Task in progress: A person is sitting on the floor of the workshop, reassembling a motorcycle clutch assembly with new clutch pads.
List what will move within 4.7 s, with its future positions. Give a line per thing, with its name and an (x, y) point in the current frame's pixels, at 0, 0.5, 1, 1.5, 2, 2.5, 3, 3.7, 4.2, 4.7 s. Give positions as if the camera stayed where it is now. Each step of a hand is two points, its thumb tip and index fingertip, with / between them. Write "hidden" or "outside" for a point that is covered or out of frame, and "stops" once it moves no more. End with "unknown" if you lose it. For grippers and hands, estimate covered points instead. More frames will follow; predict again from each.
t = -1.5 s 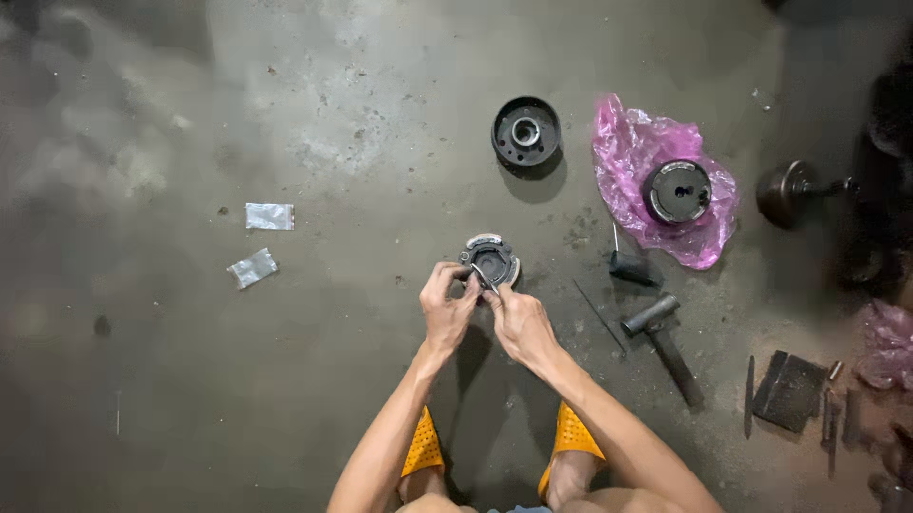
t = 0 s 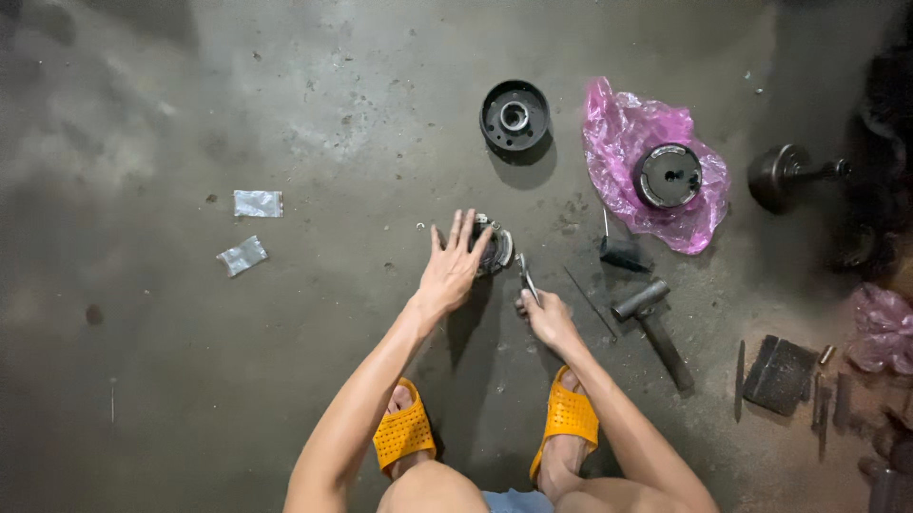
metal pliers: (528, 281) (506, 287) (502, 281) (502, 284) (503, 286) (503, 286) (502, 285) (498, 287) (493, 269) (495, 272)
left hand: (470, 296)/(491, 237) (478, 284)/(482, 218) (471, 273)/(464, 225) (416, 238)/(414, 226) (474, 270)/(470, 268) (479, 270)/(477, 267) (485, 281)/(481, 274) (458, 282)/(463, 274) stops
right hand: (528, 294)/(520, 313) (510, 307)/(510, 315) (501, 294)/(506, 309) (501, 296)/(508, 313) (500, 296)/(505, 313) (500, 297)/(505, 312) (499, 300)/(502, 317) (485, 287)/(496, 304) (486, 276)/(499, 284) (489, 271)/(507, 279)

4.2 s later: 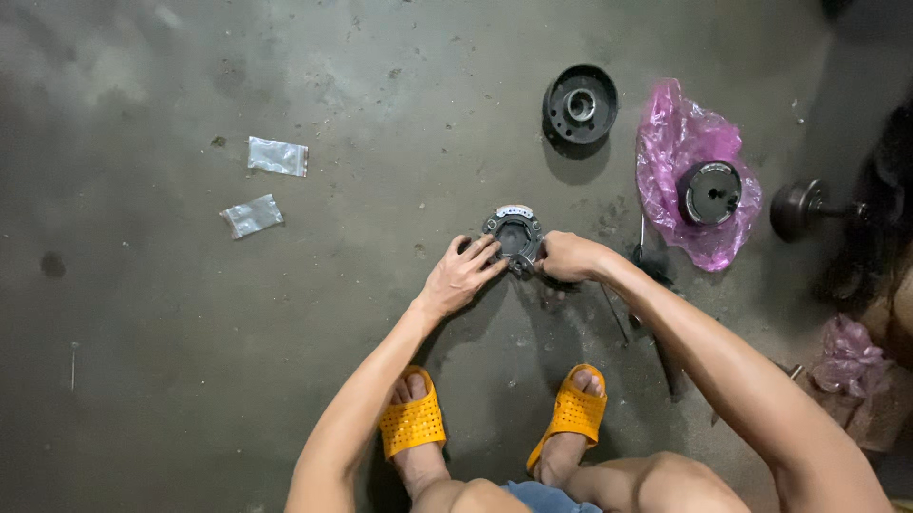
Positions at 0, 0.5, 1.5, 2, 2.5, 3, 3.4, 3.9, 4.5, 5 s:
metal pliers: (538, 266) (536, 269) (539, 285) (540, 277) (532, 271) (527, 273) (533, 273) (526, 265) (540, 255) (525, 264)

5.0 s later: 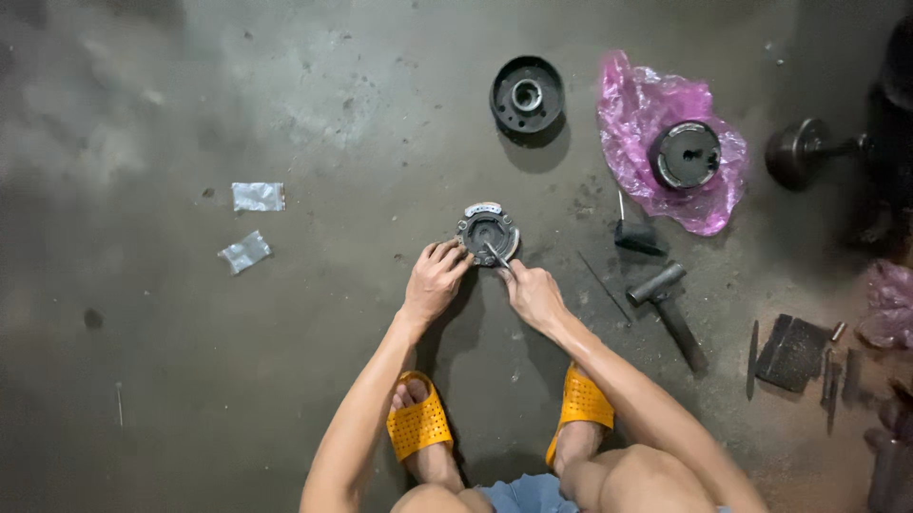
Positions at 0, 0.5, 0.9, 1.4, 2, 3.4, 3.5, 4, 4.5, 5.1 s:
metal pliers: (499, 258) (558, 316) (562, 323) (557, 319) (548, 321) (703, 297) (724, 295) (749, 332) stops
metal hammer: (668, 309) (668, 309) (668, 309) (668, 309) (668, 309) (716, 286) (736, 284) (747, 310) stops
black-handled pick tool: (636, 237) (636, 237) (636, 237) (636, 237) (636, 237) (636, 237) (636, 237) (636, 237) (725, 311) (766, 354)
right hand: (504, 277)/(512, 284) (556, 332)/(557, 322) (558, 336)/(560, 335) (554, 333)/(557, 339) (543, 335)/(551, 342) (683, 304)/(700, 306) (708, 303)/(723, 304) (690, 286)/(697, 268) (701, 328)/(727, 312) (591, 300)/(606, 291)

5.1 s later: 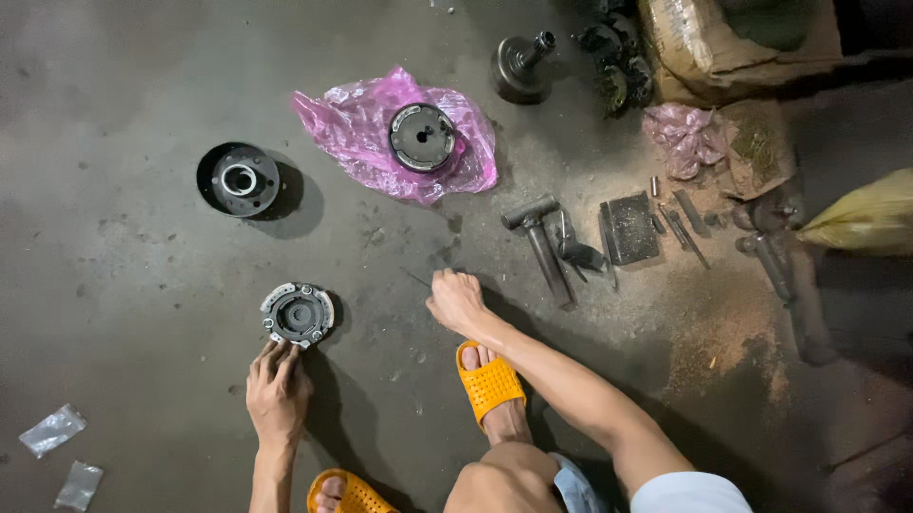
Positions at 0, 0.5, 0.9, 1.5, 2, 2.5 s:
three-shoe clutch assembly: (298, 315) (298, 315) (299, 317) (243, 342) (277, 348) (414, 339)
black clutch drum: (238, 180) (238, 180) (238, 180) (264, 199) (445, 296) (566, 390)
thin metal hook rod: (424, 282) (590, 281) (591, 293) hidden hidden hidden
left hand: (298, 373)/(297, 353) (294, 368)/(295, 356) (336, 344)/(274, 311) (279, 373)/(222, 320) (225, 375)/(268, 321) (373, 339)/(413, 305)
right hand: (432, 305)/(442, 288) (553, 276)/(561, 274) (373, 272)/(374, 248) (262, 246)/(236, 164) (468, 278)/(430, 283) (586, 408)/(573, 379)

